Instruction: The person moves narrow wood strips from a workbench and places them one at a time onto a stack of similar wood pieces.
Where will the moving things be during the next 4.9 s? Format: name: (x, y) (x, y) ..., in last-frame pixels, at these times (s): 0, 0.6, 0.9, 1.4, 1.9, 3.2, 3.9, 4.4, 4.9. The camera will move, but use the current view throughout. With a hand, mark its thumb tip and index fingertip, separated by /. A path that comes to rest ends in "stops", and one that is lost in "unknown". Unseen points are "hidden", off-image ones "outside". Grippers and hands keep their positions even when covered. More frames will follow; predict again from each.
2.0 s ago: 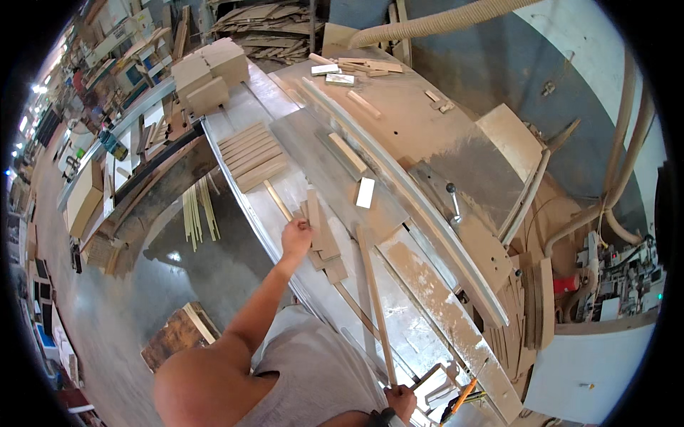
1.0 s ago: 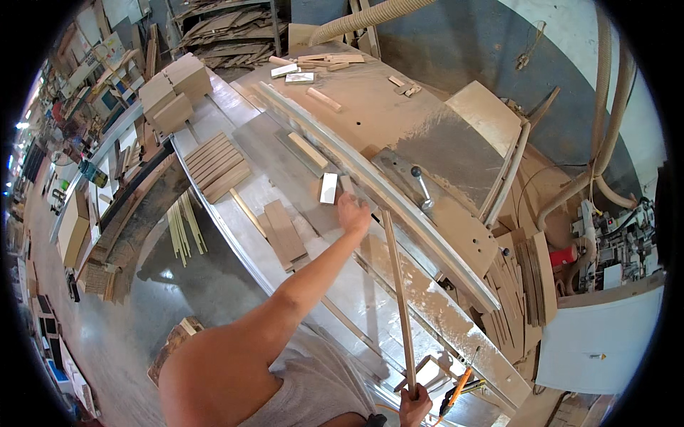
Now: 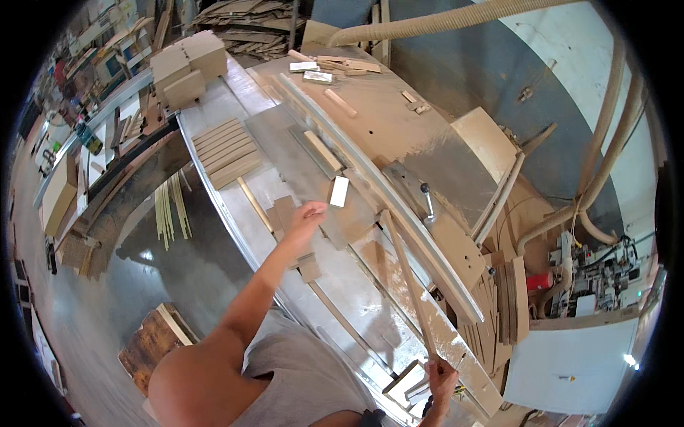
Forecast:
long wooden push stick: (411, 286) (413, 251) (400, 214) (351, 155) (407, 209) (422, 312) (409, 286) (399, 251) (381, 188)
short narrow wood strip: (363, 192) (356, 177) (333, 139) (284, 103) (279, 97) (365, 208) (359, 192) (342, 167) (310, 127)
left hand: (324, 217)/(326, 207) (266, 206)/(269, 198) (275, 189)/(278, 183) (289, 123)/(282, 123) (285, 106)/(280, 105) (378, 225)/(373, 206) (357, 199)/(357, 188) (289, 199)/(295, 188) (281, 167)/(285, 160)
right hand: (433, 364)/(436, 364) (446, 312)/(450, 313) (441, 285)/(446, 286) (401, 210)/(408, 203) (422, 300)/(426, 303) (407, 401)/(409, 399) (433, 364)/(435, 363) (440, 315)/(445, 316) (433, 247)/(437, 248)

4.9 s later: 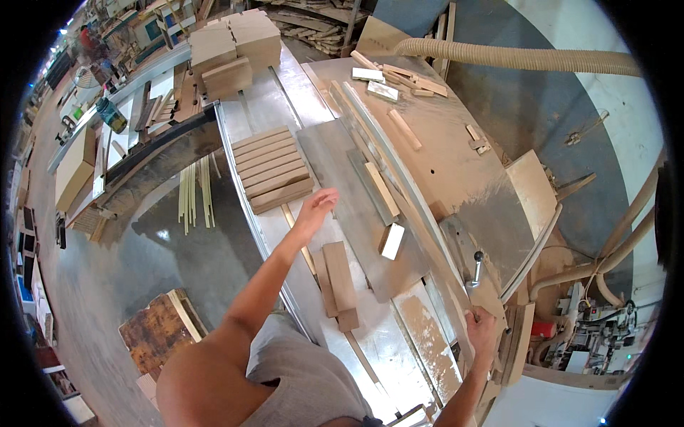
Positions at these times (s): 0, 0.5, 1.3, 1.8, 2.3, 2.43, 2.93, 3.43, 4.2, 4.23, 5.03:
long wooden push stick: (433, 241) (420, 232) (426, 287) (421, 296) (423, 319) (420, 318) (429, 331) (432, 341) (422, 347) (424, 348) (440, 305)
short narrow wood strip: (369, 155) (337, 114) (336, 176) (280, 195) stops
short narrow wood strip: hidden hidden (324, 283) (324, 283) (324, 283) (322, 279) (330, 262) (410, 257) (408, 238) (412, 239) (398, 211)
left hand: (332, 202)/(337, 192) (346, 124)/(334, 123) (329, 196)/(324, 183) (273, 194)/(272, 185) (326, 262)/(309, 251) (329, 272)/(313, 265) (328, 255)/(323, 250) (404, 252)/(399, 248) (424, 240)/(424, 233) (424, 239)/(424, 233) (315, 240)/(318, 231)
right hand: (470, 314)/(473, 314) (456, 307)/(460, 307) (423, 372)/(426, 371) (417, 385)/(421, 382) (413, 398)/(412, 401) (410, 398)/(408, 402) (414, 403)/(411, 407) (406, 411)/(402, 415) (414, 422)/(415, 422) (415, 422)/(416, 422) (462, 373)/(465, 372)

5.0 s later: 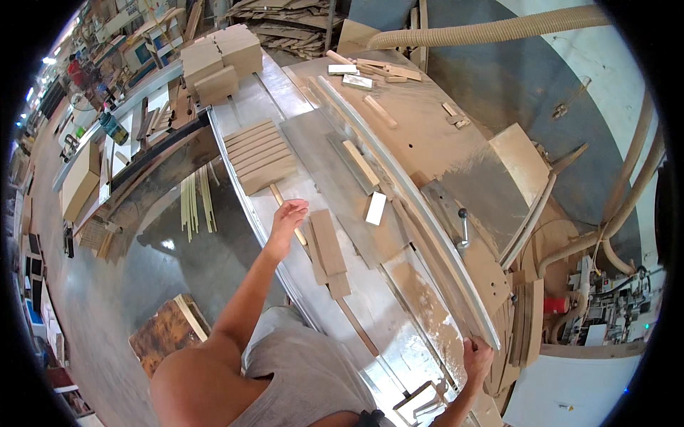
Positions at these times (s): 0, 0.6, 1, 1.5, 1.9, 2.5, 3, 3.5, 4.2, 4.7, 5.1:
long wooden push stick: (436, 272) (417, 198) (399, 192) (394, 225) (446, 272) (443, 329) (436, 319) (443, 312) (432, 254) (421, 219) (397, 182)
short narrow wood strip: (383, 184) (342, 125) (320, 107) (317, 96) (380, 191) (400, 219) (399, 211) (397, 211) (372, 162) (348, 136) (322, 108)
left hand: (303, 211)/(306, 204) (323, 162)/(325, 155) (325, 117)/(315, 116) (318, 110)/(314, 110) (365, 199)/(370, 188) (405, 239)/(404, 222) (405, 217)/(402, 203) (369, 229)/(371, 214) (323, 220)/(325, 207) (320, 188)/(322, 174) (322, 116)/(307, 112)
right hand: (468, 342)/(472, 342) (459, 259)/(464, 260) (449, 269)/(456, 254) (456, 309)/(463, 299) (444, 372)/(455, 365) (429, 418)/(428, 417) (445, 402)/(447, 400) (464, 389)/(465, 390) (470, 337)/(474, 338) (467, 284)/(472, 288) (449, 250)/(455, 250)

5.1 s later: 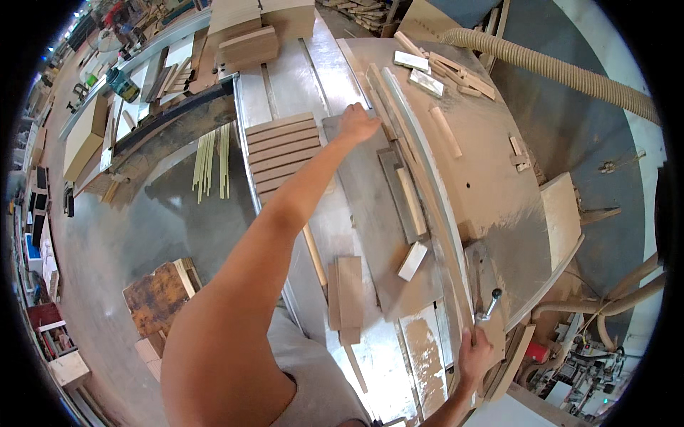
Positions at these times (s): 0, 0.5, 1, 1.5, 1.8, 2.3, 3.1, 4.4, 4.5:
long wooden push stick: (444, 235) (450, 304) (449, 301) (424, 321) (425, 334) (420, 355) (439, 371) (434, 355) (442, 347)
short narrow wood strip: (382, 115) (372, 89) (366, 207) (303, 207) (297, 211) stops
short narrow wood strip: hidden hidden (335, 293) (335, 293) (335, 288) (350, 284) (435, 264) (431, 248) (430, 245)
left hand: (376, 119)/(358, 107) (380, 103)/(371, 96) (354, 212)/(351, 198) (303, 211)/(306, 204) (343, 256)/(330, 245) (359, 260)/(354, 249) (447, 278)/(438, 258) (394, 273)/(394, 257) (361, 270)/(363, 255)
right hand: (469, 331)/(474, 329) (423, 399)/(426, 400) (414, 403)/(414, 405) (397, 409)/(395, 413) (390, 417)/(388, 418) (390, 423)/(389, 423) outside (425, 424)/(427, 422) (433, 418)/(435, 416)

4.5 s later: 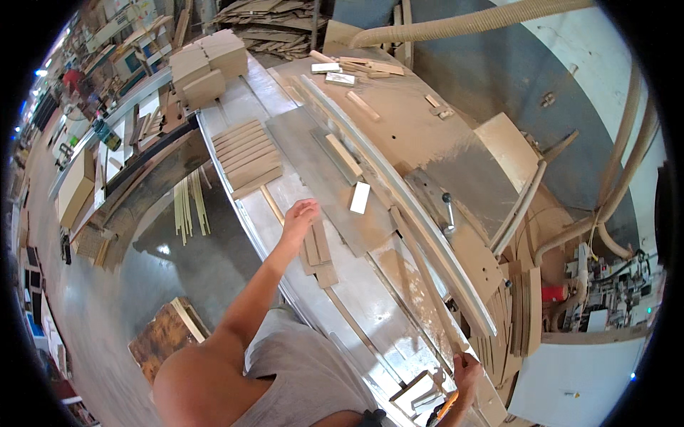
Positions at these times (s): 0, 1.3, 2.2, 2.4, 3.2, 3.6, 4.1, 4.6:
long wooden push stick: (430, 280) (384, 174) (440, 274) (442, 293) (428, 303) (433, 277) (415, 233) (370, 160)
short narrow wood strip: (379, 192) (309, 112) (383, 206) (388, 211) (380, 196) (377, 187) (354, 148) (301, 103)
left hand: (317, 210)/(316, 201) (308, 112)/(297, 112) (390, 225)/(399, 226) (393, 227)/(398, 217) (385, 201)/(384, 192) (334, 208)/(337, 200) (307, 186)/(310, 180) (307, 118)/(303, 119)
right hand: (456, 358)/(459, 357) (444, 235)/(451, 234) (426, 373)/(425, 377) (421, 387)/(424, 389) (450, 380)/(453, 380) (461, 350)/(464, 351) (453, 302)/(459, 305) (426, 227)/(433, 229)

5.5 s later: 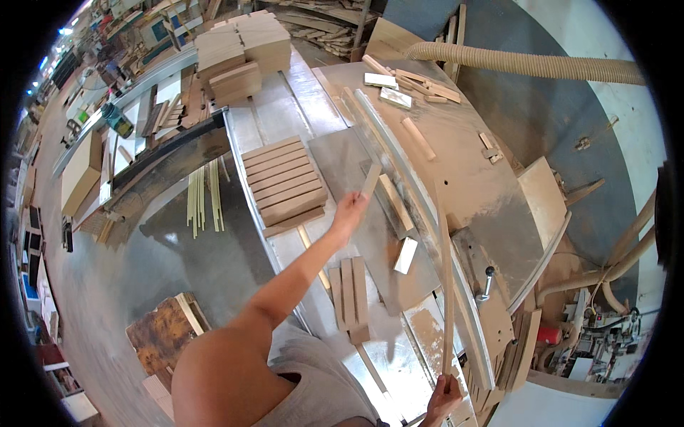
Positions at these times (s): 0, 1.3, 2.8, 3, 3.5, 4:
long wooden push stick: (447, 283) (417, 320) (431, 334) (434, 337) (449, 353) (443, 357)
short narrow wood strip: (369, 185) (305, 217) (307, 228) stops
short narrow wood strip: (338, 299) (338, 299) (369, 273) (387, 271) (427, 263) (429, 269)
left hand: (367, 199)/(367, 197) (295, 225)/(267, 212) (351, 287)/(348, 280) (372, 290)/(369, 279) (422, 279)/(420, 278) (427, 289)/(424, 284)
right hand: (444, 379)/(442, 384) (421, 404)/(424, 403) (412, 413)/(416, 413) (415, 414)/(417, 415) outside outside

